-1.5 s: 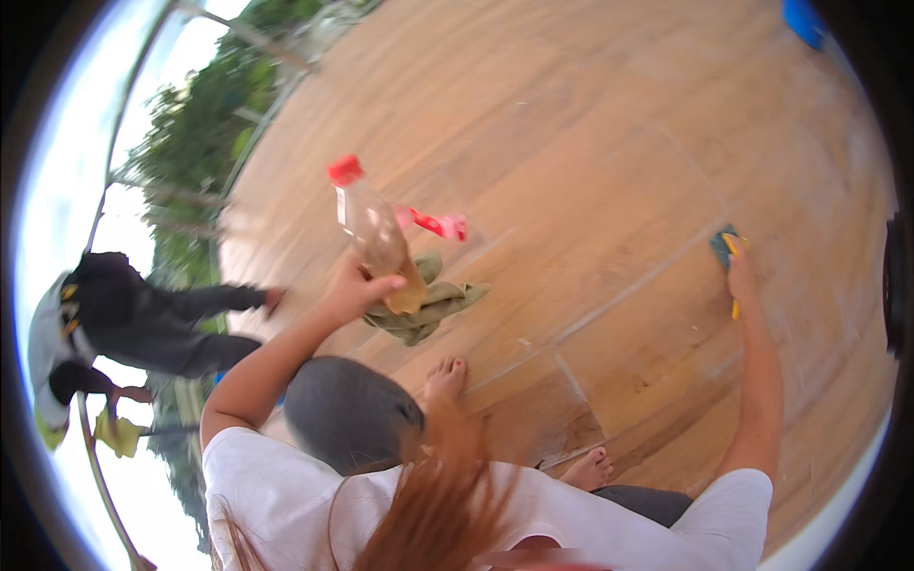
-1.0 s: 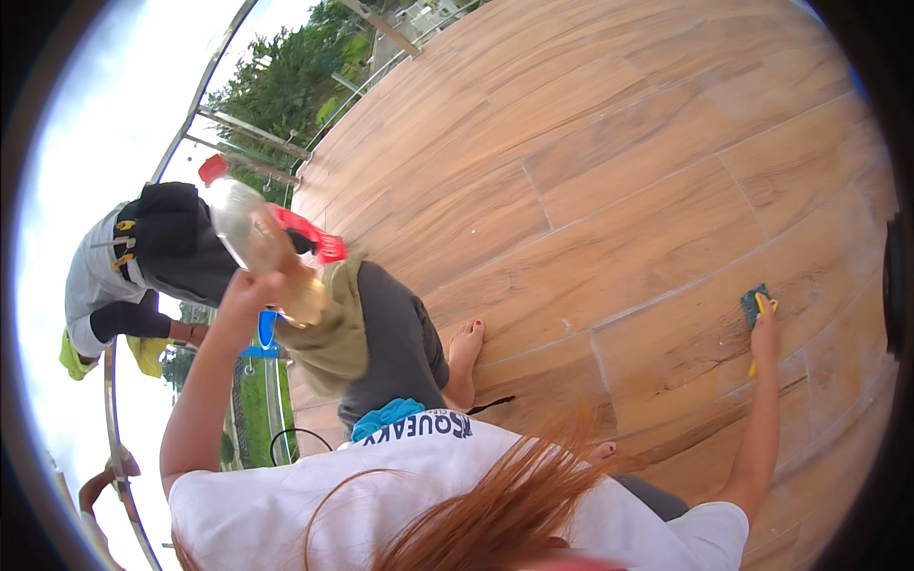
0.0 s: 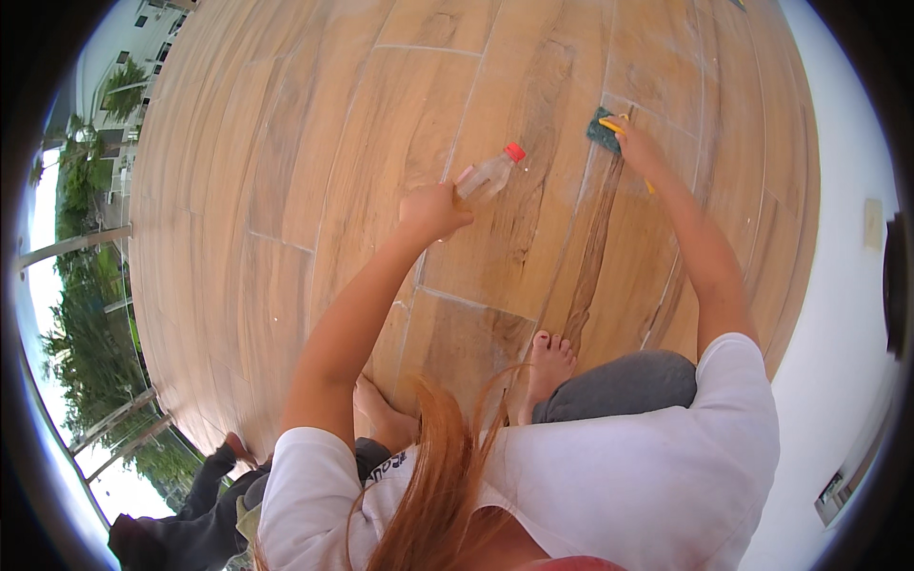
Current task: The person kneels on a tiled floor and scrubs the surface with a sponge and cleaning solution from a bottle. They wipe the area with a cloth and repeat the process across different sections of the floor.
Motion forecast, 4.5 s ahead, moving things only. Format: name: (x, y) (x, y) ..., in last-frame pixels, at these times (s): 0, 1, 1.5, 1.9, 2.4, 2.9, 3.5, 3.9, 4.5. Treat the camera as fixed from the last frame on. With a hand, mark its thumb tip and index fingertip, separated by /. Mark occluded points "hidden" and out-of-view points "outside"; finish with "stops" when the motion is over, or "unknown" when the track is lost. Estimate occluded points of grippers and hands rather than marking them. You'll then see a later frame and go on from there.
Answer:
clear plastic bottle with red cap: (483, 180) (461, 180) (380, 198) (346, 219) (318, 254) (325, 257) (306, 288) stops
green scouring pad: (603, 130) (505, 141) (510, 224) (511, 226) (492, 168) (540, 121) (467, 86) (423, 87) (378, 276)
yellow utility knife: (627, 150) (537, 145) (530, 209) (529, 211) (507, 153) (554, 118) (491, 102) (449, 100) (377, 261)
left hand: (467, 220)/(449, 200) (463, 219)/(440, 198) (403, 220)/(384, 206) (372, 222)/(349, 216) (355, 238)/(327, 233) (354, 245)/(331, 243) (329, 273)/(310, 277) (328, 278)/(314, 281) (332, 271)/(314, 275)
right hand: (616, 139)/(605, 122) (533, 147)/(519, 136) (535, 210)/(519, 201) (533, 218)/(515, 210) (533, 167)/(520, 159) (560, 131)/(545, 116) (472, 100)/(464, 87) (427, 97)/(422, 85) (381, 260)/(387, 248)

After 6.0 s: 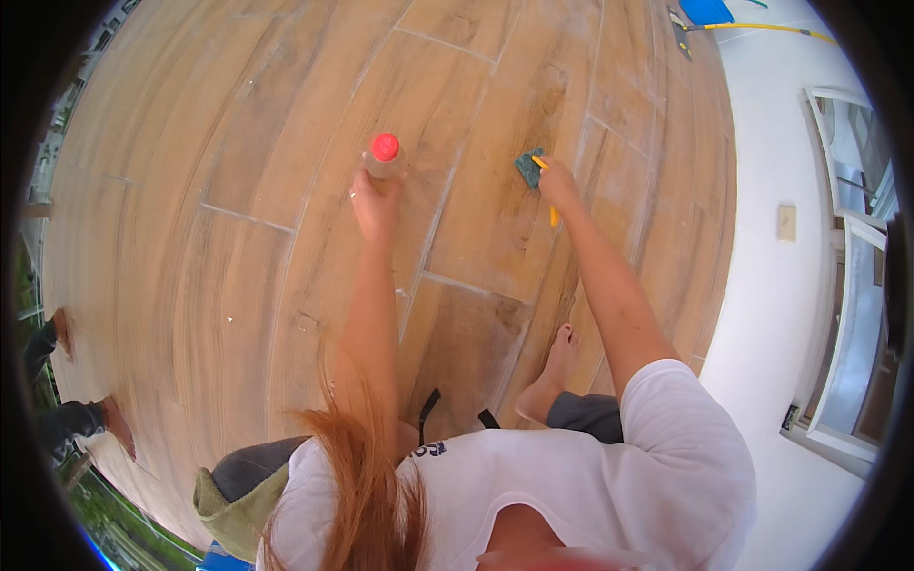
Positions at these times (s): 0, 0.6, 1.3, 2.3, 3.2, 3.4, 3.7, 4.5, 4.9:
clear plastic bottle with red cap: (383, 158) (377, 160) (374, 161) (375, 159) (367, 172) (367, 171) (366, 172) (372, 168) (380, 164)
green scouring pad: (528, 168) (523, 181) (525, 171) (490, 269) stops
yellow utility knife: (548, 188) (545, 199) (546, 192) (540, 203) (546, 168) (546, 166) (545, 167) (542, 196) (542, 189)

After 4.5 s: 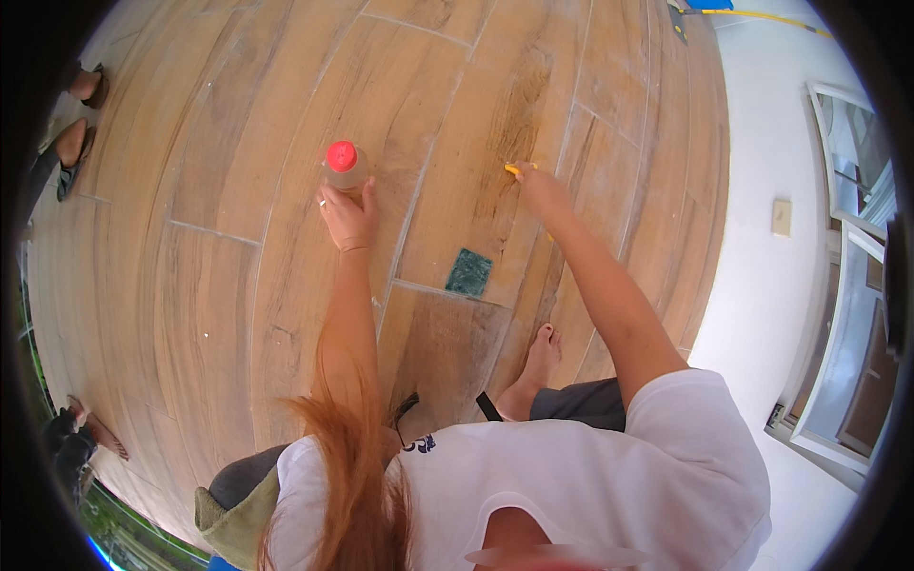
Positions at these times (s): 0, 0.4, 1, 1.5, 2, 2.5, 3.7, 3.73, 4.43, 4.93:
green scouring pad: (468, 273) (468, 273) (468, 273) (523, 138) (508, 153) (503, 160) (510, 147) (508, 145) (501, 153) (511, 159)
yellow utility knife: (527, 188) (527, 180) (540, 183) (544, 169) (532, 178) (524, 171) (531, 152) (529, 148) (519, 154) (531, 161)
right hand: (520, 172)/(520, 165) (517, 170)/(519, 166) (518, 176)/(520, 174) (521, 162)/(519, 156) (519, 160)/(517, 151) (519, 165)/(517, 156) (525, 169)/(513, 151) (530, 162)/(517, 144) (521, 169)/(506, 152) (527, 175)/(512, 161)

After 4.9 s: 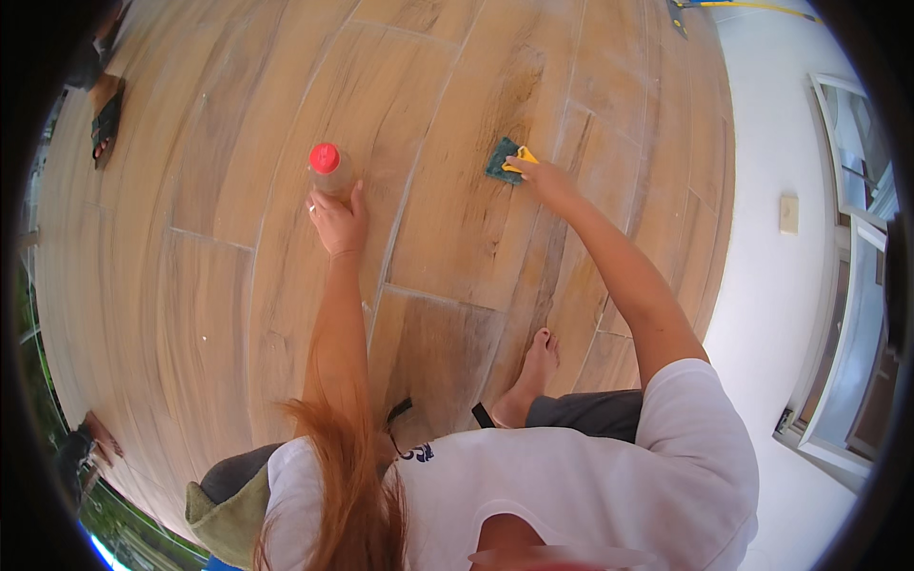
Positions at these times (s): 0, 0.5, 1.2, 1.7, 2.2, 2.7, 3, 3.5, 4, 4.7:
green scouring pad: (503, 160) (495, 158) (502, 155) (503, 148) (501, 164) (503, 156) (498, 168) (516, 132) (523, 119) (516, 135)
yellow utility knife: (526, 161) (515, 158) (522, 158) (520, 157) (517, 173) (520, 165) (517, 175) (536, 164) (537, 133) (529, 146)
right hand: (521, 176)/(506, 162) (517, 175)/(503, 160) (517, 164)/(507, 149) (516, 164)/(511, 149) (513, 176)/(508, 161) (517, 176)/(510, 158) (513, 183)/(507, 165) (525, 141)/(524, 133) (535, 130)/(533, 131) (525, 136)/(528, 138)

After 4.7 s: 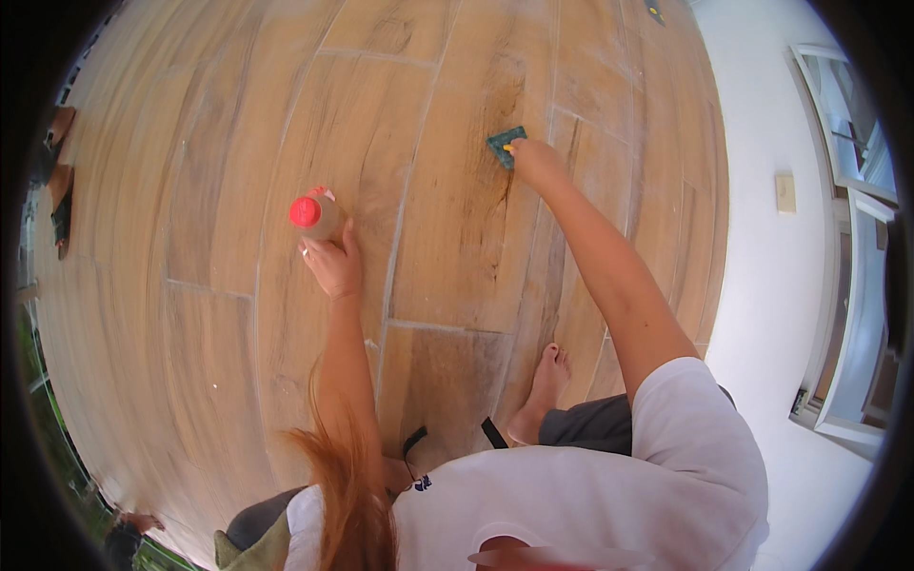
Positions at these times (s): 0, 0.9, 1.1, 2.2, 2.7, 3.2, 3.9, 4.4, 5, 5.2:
clear plastic bottle with red cap: (316, 217) (326, 207) (319, 210) (317, 214) (319, 214) (323, 211) (315, 212) (318, 226) (235, 218) (213, 291)
green scouring pad: (504, 146) (513, 118) (446, 241) (460, 279) (460, 279) (460, 279) (480, 212) (490, 219) (528, 86) (472, 206)
yellow utility knife: (518, 156) (532, 150) (466, 236) (527, 165) (526, 165) (483, 221) (493, 213) (506, 220) (547, 119) (488, 205)
left hand: (348, 220)/(312, 220) (354, 215)/(320, 222) (350, 220)/(314, 226) (352, 219)/(318, 223) (353, 221)/(318, 226) (349, 217)/(316, 227) (347, 224)/(311, 228) (345, 230)/(313, 224) (264, 225)/(248, 233) (253, 278)/(228, 269)
right hand: (514, 146)/(517, 147) (511, 141)/(511, 131) (468, 256)/(459, 239) (516, 141)/(518, 142) (515, 145)/(517, 144) (479, 239)/(470, 226) (498, 233)/(483, 217) (507, 241)/(497, 226) (530, 96)/(522, 85) (493, 224)/(492, 221)

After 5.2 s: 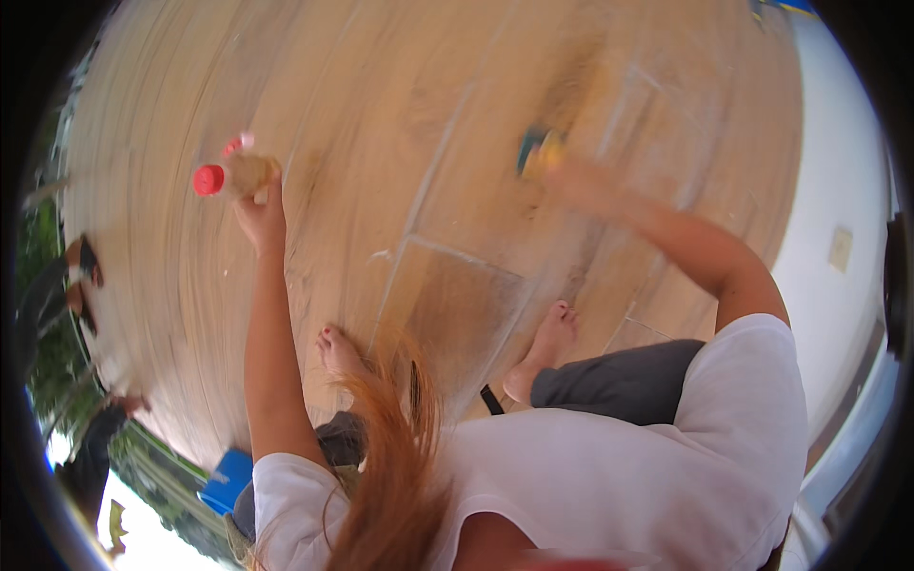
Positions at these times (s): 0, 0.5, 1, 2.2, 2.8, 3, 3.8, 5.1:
clear plastic bottle with red cap: (240, 176) (378, 152) (382, 168) (420, 152) (321, 131) (168, 214) (176, 216) (500, 106)
green scouring pad: (533, 151) (530, 227) (531, 203) (651, 90) (556, 89) (511, 195) (730, 219) (709, 250)
yellow utility knife: (550, 156) (540, 230) (545, 207) (652, 98) (564, 96) (520, 200) (714, 242) (702, 279)
left hand: (284, 168)/(261, 156) (417, 166)/(395, 146) (419, 177)/(394, 156) (455, 165)/(431, 143) (366, 164)/(355, 111) (231, 239)/(200, 185) (234, 228)/(214, 215) (522, 128)/(506, 95)
right hand: (549, 176)/(549, 173) (543, 239)/(535, 221) (541, 233)/(538, 218) (641, 99)/(638, 92) (553, 105)/(546, 113) (514, 232)/(512, 215) (723, 222)/(726, 219) (699, 259)/(700, 245)

